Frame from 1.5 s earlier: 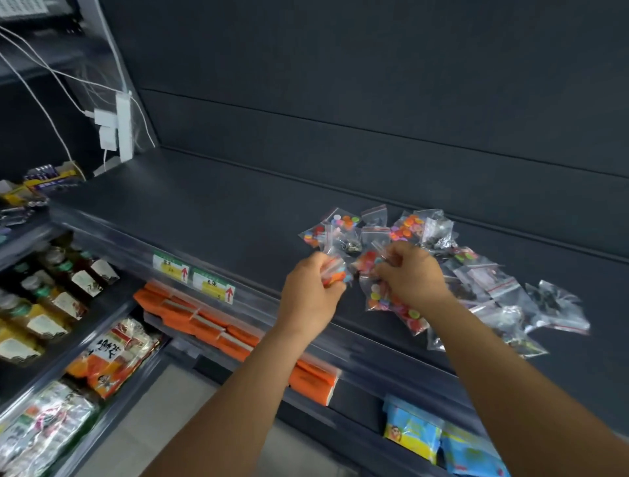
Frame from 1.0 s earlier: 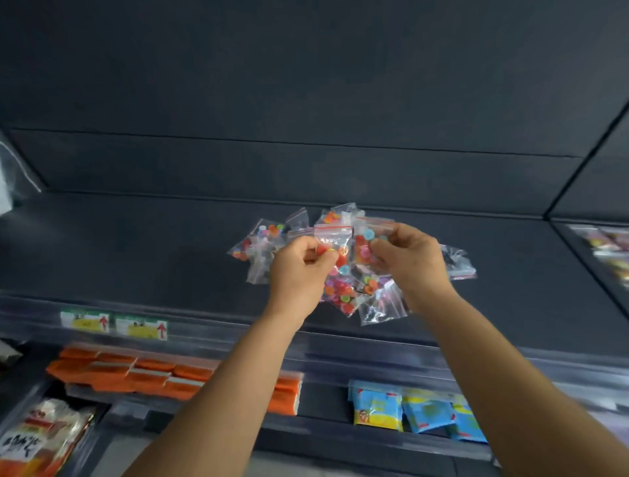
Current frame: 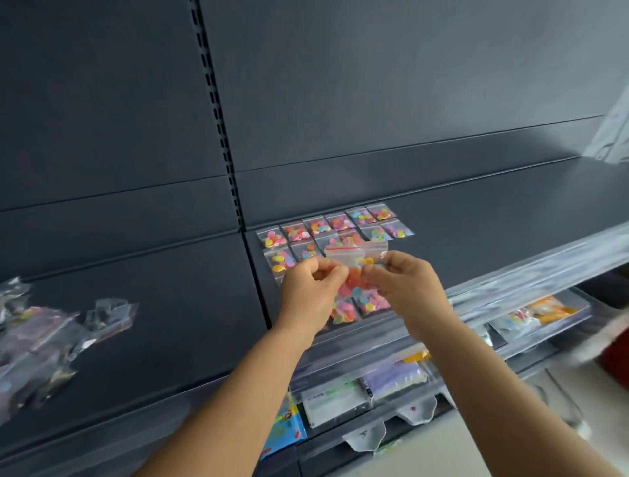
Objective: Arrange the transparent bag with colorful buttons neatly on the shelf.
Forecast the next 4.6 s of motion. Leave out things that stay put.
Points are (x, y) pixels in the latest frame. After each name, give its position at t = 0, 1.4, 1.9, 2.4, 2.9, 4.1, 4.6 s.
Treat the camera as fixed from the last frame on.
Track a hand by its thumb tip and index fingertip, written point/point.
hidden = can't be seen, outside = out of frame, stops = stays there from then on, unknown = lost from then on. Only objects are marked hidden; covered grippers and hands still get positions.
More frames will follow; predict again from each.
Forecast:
clear bag of colorful buttons: (346, 270) (398, 247) (403, 250) stops
clear bag of colorful buttons: (370, 268) (410, 243) (413, 246) (419, 247) stops
left hand: (343, 267)/(347, 270) (394, 258)/(402, 235) (400, 262)/(406, 243) (349, 260)/(332, 229) (118, 363)/(90, 325) outside outside
right hand: (364, 266)/(361, 268) (418, 251)/(410, 253) (420, 247)/(407, 246) (354, 262)/(340, 230) (132, 355)/(130, 312) outside outside

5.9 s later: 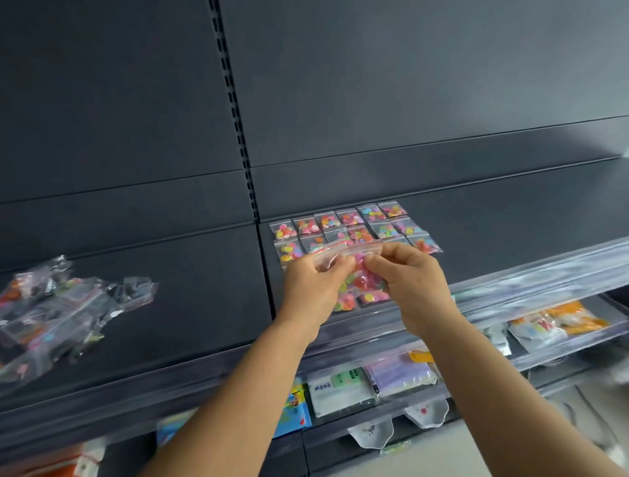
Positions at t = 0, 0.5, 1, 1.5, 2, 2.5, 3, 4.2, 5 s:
clear bag of colorful buttons: (340, 268) (391, 235) (421, 252) (426, 274) stops
clear bag of colorful buttons: (367, 269) (413, 241) (444, 252) (442, 271) (446, 272) stops
left hand: (353, 257)/(355, 264) (403, 227)/(404, 234) (420, 236)/(423, 235) (427, 258)/(412, 242) (435, 270)/(432, 272) (430, 264)/(413, 232) (299, 284)/(272, 251) outside outside
right hand: (362, 257)/(362, 261) (415, 227)/(411, 232) (448, 238)/(448, 242) (448, 257)/(448, 241) (448, 267)/(447, 271) (429, 261)/(418, 231) (303, 285)/(292, 245) outside (2, 344)/(13, 338)

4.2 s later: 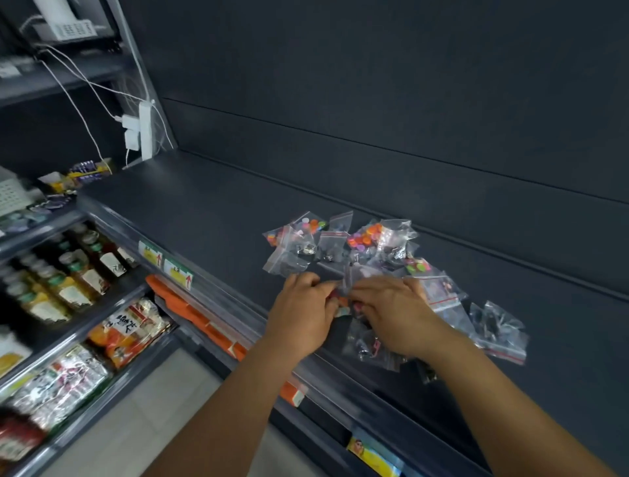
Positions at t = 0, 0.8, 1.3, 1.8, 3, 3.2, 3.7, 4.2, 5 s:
clear bag of colorful buttons: (340, 301) (335, 296) (342, 263) (583, 358) hidden hidden outside outside outside
clear bag of colorful buttons: (360, 303) (358, 298) (377, 282) (628, 419) hidden hidden outside outside outside
left hand: (338, 295)/(337, 274) (327, 293)/(322, 291) (334, 267)/(325, 266) (584, 382)/(585, 389) unknown
right hand: (361, 300)/(340, 293) (357, 293)/(363, 291) (376, 288)/(379, 269) outside unknown

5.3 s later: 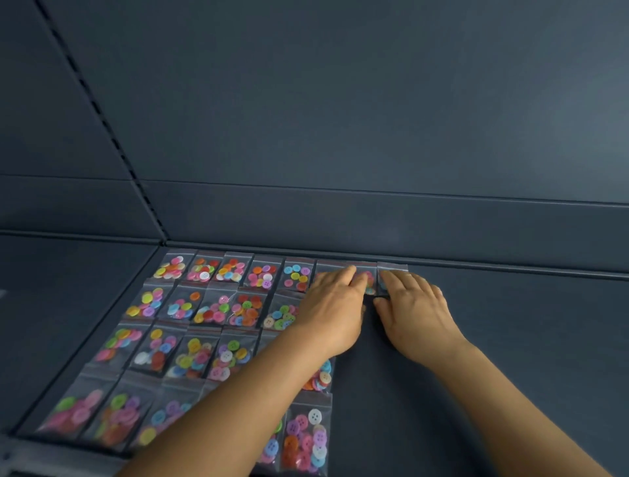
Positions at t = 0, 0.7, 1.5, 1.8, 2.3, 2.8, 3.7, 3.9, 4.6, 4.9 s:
clear bag of colorful buttons: outside outside outside outside outside outside outside outside (28, 416) (160, 382)
clear bag of colorful buttons: outside outside outside outside outside outside outside outside (14, 442) (169, 411)
left hand: (361, 296)/(365, 257) (82, 342)/(71, 293) outside outside outside outside outside outside (24, 408)/(16, 420) (162, 370)/(158, 388)
right hand: (375, 295)/(380, 266) (81, 342)/(104, 286) outside outside outside outside outside outside (58, 429)/(32, 442) (206, 409)/(179, 413)

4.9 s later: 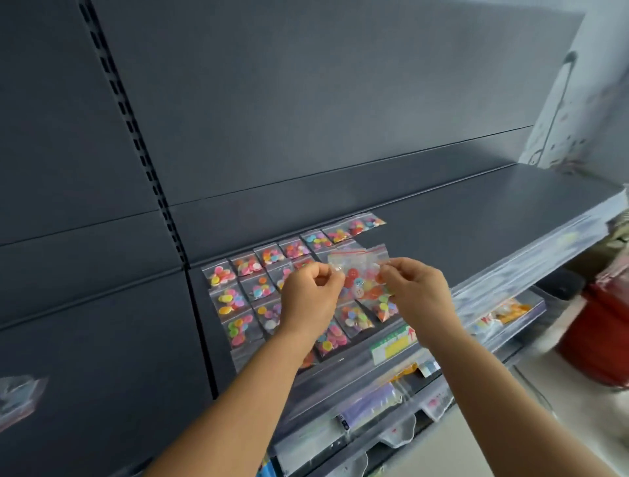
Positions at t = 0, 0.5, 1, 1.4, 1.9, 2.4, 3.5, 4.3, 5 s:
clear bag of colorful buttons: (346, 275) (368, 234) (378, 234) (381, 238) (380, 238) hidden hidden hidden hidden
clear bag of colorful buttons: (371, 272) (394, 234) stops
left hand: (339, 272)/(345, 281) (360, 233)/(356, 229) (368, 233)/(363, 221) (383, 240)/(378, 234) (377, 244)/(378, 237) (355, 248)/(337, 222) outside outside outside
right hand: (382, 267)/(373, 275) (408, 225)/(402, 227) (397, 227)/(393, 221) (393, 232)/(386, 232) (394, 233)/(389, 237) (361, 248)/(347, 220) outside outside outside

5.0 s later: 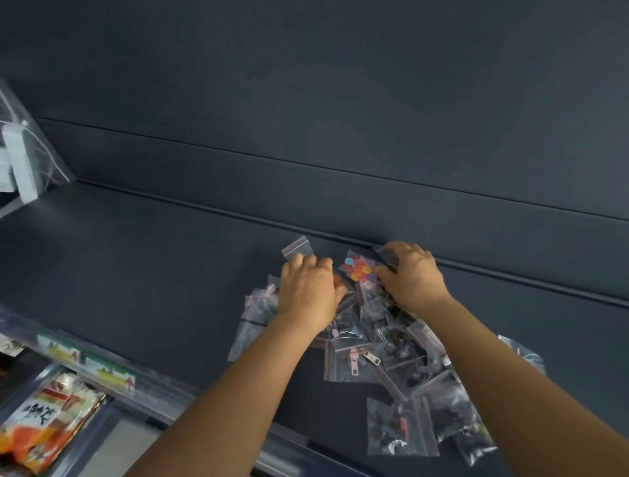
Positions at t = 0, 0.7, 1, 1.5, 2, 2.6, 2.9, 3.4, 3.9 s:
clear bag of colorful buttons: (337, 281) (335, 279) (329, 271) (342, 274) (568, 348) outside hidden outside outside
clear bag of colorful buttons: (361, 269) (360, 270) (359, 273) (382, 261) (617, 347) outside hidden outside outside
left hand: (346, 280)/(329, 259) (332, 272)/(330, 269) (328, 271)/(331, 265) (344, 269)/(336, 280) (564, 340)/(564, 340) outside unknown
right hand: (379, 266)/(385, 247) (364, 269)/(357, 257) (367, 273)/(366, 273) (377, 262)/(381, 246) (583, 354)/(594, 351) outside unknown

